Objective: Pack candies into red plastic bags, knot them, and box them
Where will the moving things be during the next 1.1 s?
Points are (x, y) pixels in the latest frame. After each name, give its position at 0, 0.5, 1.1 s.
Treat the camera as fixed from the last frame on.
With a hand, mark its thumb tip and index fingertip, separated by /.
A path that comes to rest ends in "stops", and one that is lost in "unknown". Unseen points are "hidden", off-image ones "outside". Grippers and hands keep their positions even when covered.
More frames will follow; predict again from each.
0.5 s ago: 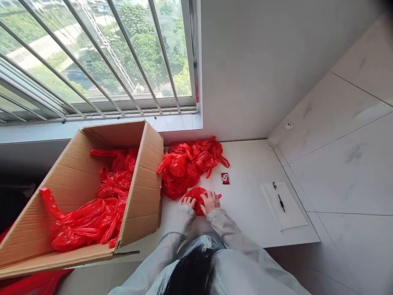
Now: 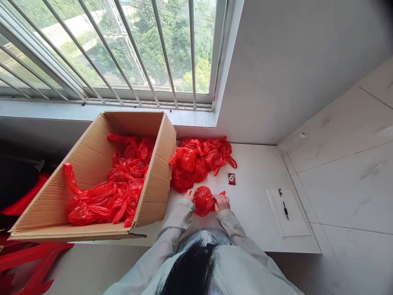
right hand: (217, 204)/(211, 201) (211, 205)/(211, 200) (236, 210)/(231, 202)

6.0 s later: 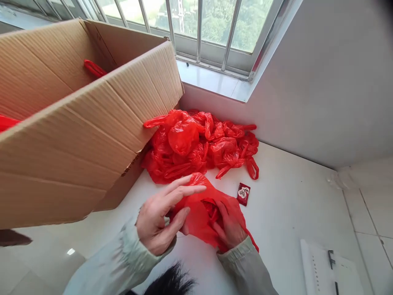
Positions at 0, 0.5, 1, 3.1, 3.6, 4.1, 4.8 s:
red plastic bag of candies: (206, 211) (189, 198) (208, 221) (209, 234) (199, 239) (198, 228) (205, 225)
left hand: (187, 209)/(203, 192) outside (193, 210)/(200, 206) (174, 236)/(205, 204) unknown
right hand: (214, 219)/(212, 198) (213, 222)/(204, 206) (216, 217)/(208, 204) (237, 212)/(231, 218) (217, 230)/(214, 230) (221, 216)/(219, 209) (203, 222)/(199, 223)

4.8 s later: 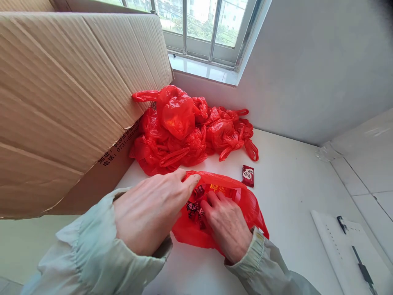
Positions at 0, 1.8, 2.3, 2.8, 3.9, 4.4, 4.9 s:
red plastic bag of candies: (215, 209) (221, 244) (219, 244) (222, 217) (274, 288) (249, 272) (237, 222)
left hand: (170, 201)/(193, 192) (177, 166)/(157, 173) unknown
right hand: (210, 211)/(206, 213) (299, 245)/(281, 198) (378, 207)/(368, 166) (379, 185)/(388, 155) unknown

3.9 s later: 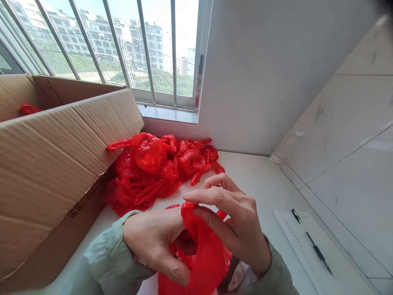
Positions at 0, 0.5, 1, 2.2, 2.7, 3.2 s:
red plastic bag of candies: (198, 258) (189, 258) (190, 231) (192, 228) (204, 204) (199, 214)
left hand: outside/(216, 284) (215, 237)/(212, 256) (202, 186)/(207, 205) (185, 191)/(178, 205) (159, 194)/(155, 202) (162, 200)/(156, 206)
right hand: (198, 207)/(183, 200) (194, 203)/(181, 199) (211, 190)/(213, 194) (218, 188)/(210, 196) (233, 183)/(230, 188) (231, 187)/(230, 193)

